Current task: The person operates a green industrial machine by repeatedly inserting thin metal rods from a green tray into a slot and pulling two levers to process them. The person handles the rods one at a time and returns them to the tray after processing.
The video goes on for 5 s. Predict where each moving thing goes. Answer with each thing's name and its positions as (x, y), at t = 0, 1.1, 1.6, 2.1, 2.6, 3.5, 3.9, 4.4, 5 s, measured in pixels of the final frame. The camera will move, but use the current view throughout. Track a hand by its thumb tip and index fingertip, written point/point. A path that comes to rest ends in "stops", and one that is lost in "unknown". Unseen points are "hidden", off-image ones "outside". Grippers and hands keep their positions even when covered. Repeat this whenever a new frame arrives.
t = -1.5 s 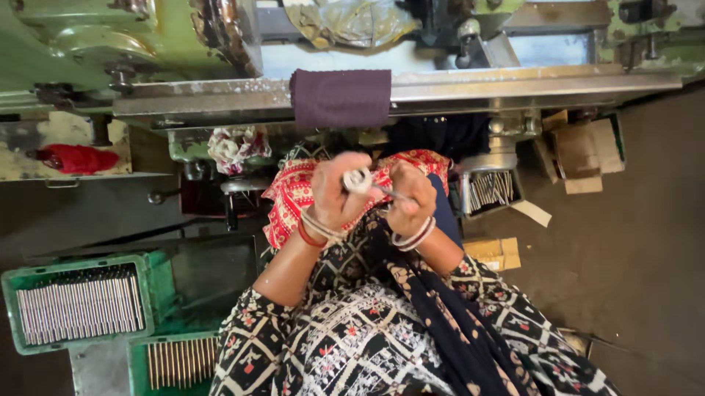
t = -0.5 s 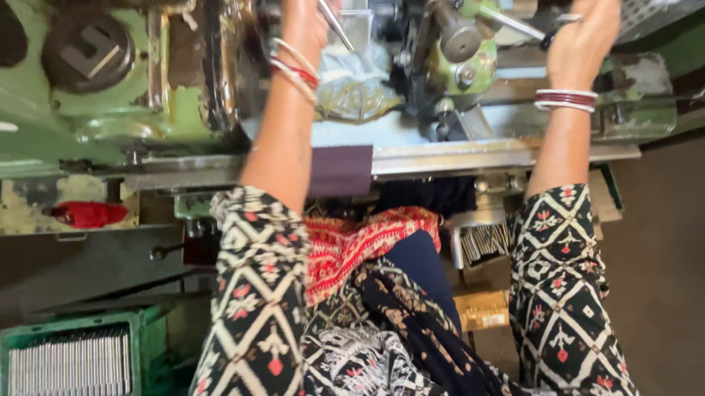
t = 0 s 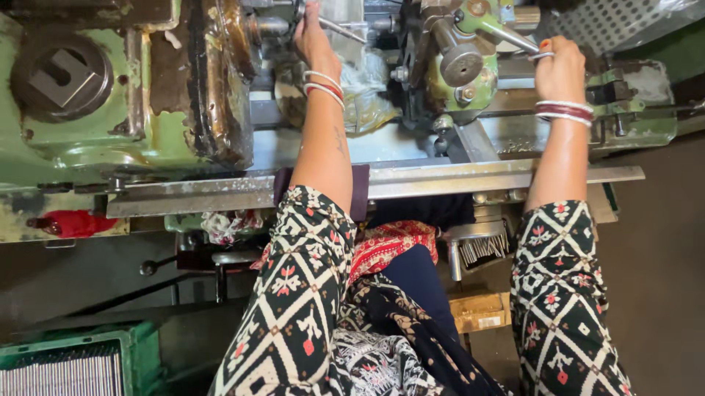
red patterned cloth: (386, 244) (386, 244) (386, 244) (386, 244) (386, 244) (313, 277) stops
metal lever with black knob: (507, 34) (515, 30) (504, 45) (515, 40) (523, 44) (523, 44) (523, 44) hidden hidden
small metal hex key: (541, 56) (551, 47) (528, 74) (533, 76) (465, 143) (352, 255) hidden hidden hidden
round metal clamp with pin: (298, 13) (301, 26) (297, 28) hidden hidden hidden hidden hidden hidden
round metal clamp with pin: hidden hidden hidden hidden hidden (124, 272) (191, 292) (213, 280) (259, 245)
thin steel rod: (348, 24) (342, 49) (337, 54) (335, 54) hidden hidden hidden (210, 296) hidden
left hand: outside outside outside/(309, 2) outside/(310, 2) (375, 56)/(353, 54) (129, 260)/(129, 263) (204, 280)/(180, 282) (220, 274)/(206, 270) (208, 327)/(204, 331)
right hand: (546, 39)/(541, 46) (550, 32)/(547, 42) (536, 61)/(540, 61) (542, 67)/(544, 38) (693, 171)/(703, 158) (345, 264)/(344, 259) (218, 264)/(219, 274) (228, 262)/(236, 268) (270, 238)/(271, 240)

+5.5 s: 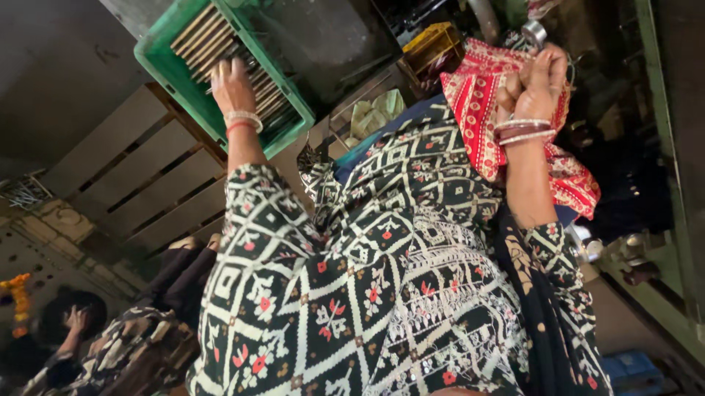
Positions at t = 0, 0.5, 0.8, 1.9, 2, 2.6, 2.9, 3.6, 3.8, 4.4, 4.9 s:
red patterned cloth: (501, 126) (501, 126) (501, 126) (501, 126) (501, 126) (496, 130) (481, 125) (544, 136) (529, 145) (522, 155) (516, 159)
small metal hex key: hidden hidden hidden hidden hidden (560, 183) (538, 186) (607, 247) (524, 248) (482, 251) (486, 255)
round metal clamp with pin: (533, 34) (527, 55) (522, 32) (445, 112) (432, 131) (428, 35) (445, 62) outside (482, 53) (471, 208) (451, 210)
thin steel rod: hidden hidden (507, 49) (432, 25) (417, 44) (442, 49) hidden hidden hidden hidden (449, 209)
left hand: (242, 65)/(239, 53) outside (509, 58)/(528, 15) (480, 103)/(459, 96) (465, 118)/(444, 111) (451, 70)/(439, 51) (451, 87)/(442, 61) outside (500, 82)/(487, 71) (467, 227)/(478, 210) (451, 223)/(459, 205)
right hand: (550, 51)/(541, 52) (541, 43)/(525, 52) (527, 53)/(511, 62) (450, 103)/(426, 112) (433, 115)/(412, 127) (538, 179)/(560, 166) (525, 185)/(535, 183) (602, 235)/(607, 233) (519, 250)/(526, 238) (481, 251)/(482, 239) (491, 260)/(488, 243)

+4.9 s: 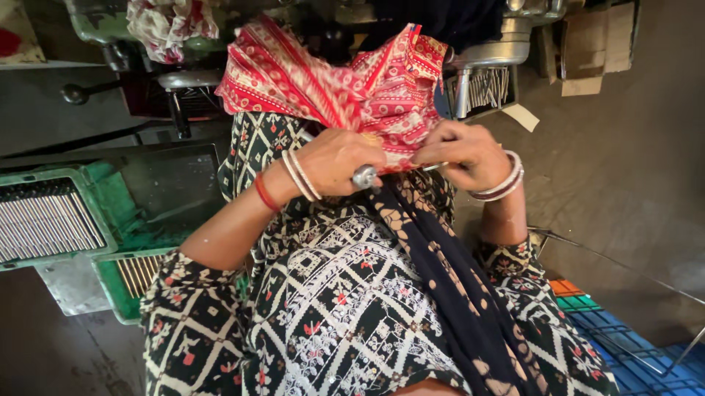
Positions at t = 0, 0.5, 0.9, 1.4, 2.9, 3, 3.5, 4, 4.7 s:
red patterned cloth: (344, 90) (339, 79) (339, 91) (345, 89) (332, 48) (348, 35) (301, 73) (336, 121) (328, 114)
small metal hex key: (435, 167) (438, 166) (450, 174) (474, 180) (526, 81) (526, 89) (526, 144) (422, 163) (295, 187)
round metal clamp with pin: (365, 177) (359, 158) (353, 170) (370, 167) (100, 33) (94, 45) (42, 152) (183, 236) (219, 251)
thin steel rod: (361, 178) (303, 119) (296, 126) (307, 128) hidden hidden hidden hidden hidden
left hand: (378, 184)/(364, 167) (389, 157)/(358, 147) (362, 165)/(365, 158) (380, 161)/(379, 154) (153, 24)/(125, 23) unknown
right hand: (447, 163)/(421, 160) (441, 164)/(422, 156) (449, 173)/(429, 163) (454, 164)/(441, 166) (505, 75)/(504, 69) (528, 36)/(521, 34) (503, 137)/(505, 125) (455, 138)/(451, 116) (300, 189)/(276, 182)

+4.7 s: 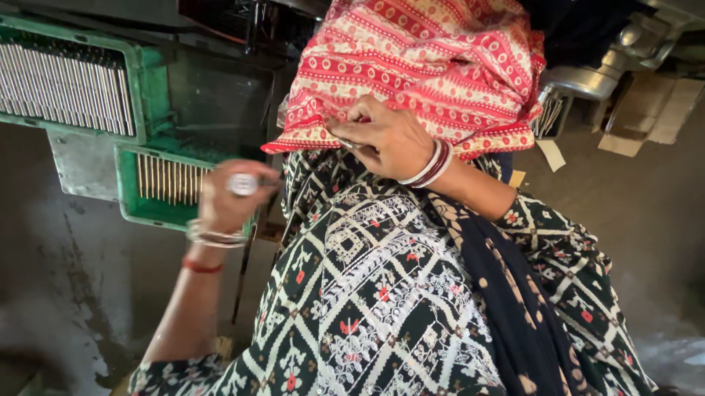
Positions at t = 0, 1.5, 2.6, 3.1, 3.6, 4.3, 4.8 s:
red patterned cloth: (413, 75) (419, 87) (490, 74) stops
small metal hex key: (347, 143) hidden (650, 80) outside outside outside outside
round metal clamp with pin: (242, 184) (258, 164) (342, 85) outside outside outside outside
left hand: (273, 188)/(271, 174) (298, 175)/(279, 172) (371, 87)/(360, 75) unknown
right hand: (350, 146)/(330, 130) (333, 180)/(331, 177) (653, 44)/(657, 20) outside outside outside outside

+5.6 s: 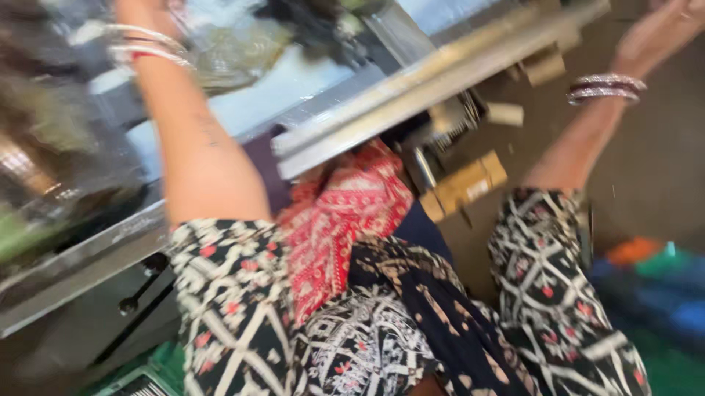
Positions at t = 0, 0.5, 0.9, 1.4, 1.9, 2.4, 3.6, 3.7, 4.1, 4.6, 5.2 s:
round metal clamp with pin: outside outside (61, 316) (188, 287) (218, 276) (223, 226) (230, 221) (229, 218) (229, 211) (238, 210) (223, 227)
thin steel rod: hidden hidden (93, 316) (155, 285) (205, 259) (247, 238) hidden hidden hidden hidden hidden
right hand: outside (463, 65)/(464, 52) (358, 163)/(351, 156) (208, 251)/(215, 257) (223, 259)/(234, 267) (234, 209)/(233, 210) (235, 215)/(236, 211) (235, 214)/(236, 208) (235, 207)/(237, 202) (245, 205)/(245, 202) (238, 209)/(249, 221)

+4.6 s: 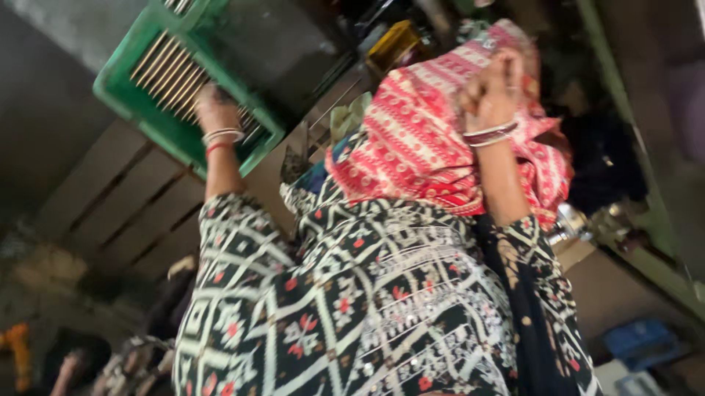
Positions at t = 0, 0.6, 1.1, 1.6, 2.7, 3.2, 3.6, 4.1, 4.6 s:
round metal clamp with pin: (488, 44) (492, 36) (497, 34) (481, 65) outside outside outside outside outside
thin steel rod: hidden (474, 51) (450, 92) (437, 9) hidden hidden outside outside outside
left hand: (224, 74)/(225, 63) (482, 57)/(501, 16) (507, 50)/(521, 23) (503, 63)/(495, 53) outside outside outside outside outside
right hand: (499, 54)/(500, 52) (508, 50)/(488, 66) (517, 55)/(515, 47) (476, 58)/(451, 91) outside outside outside outside outside

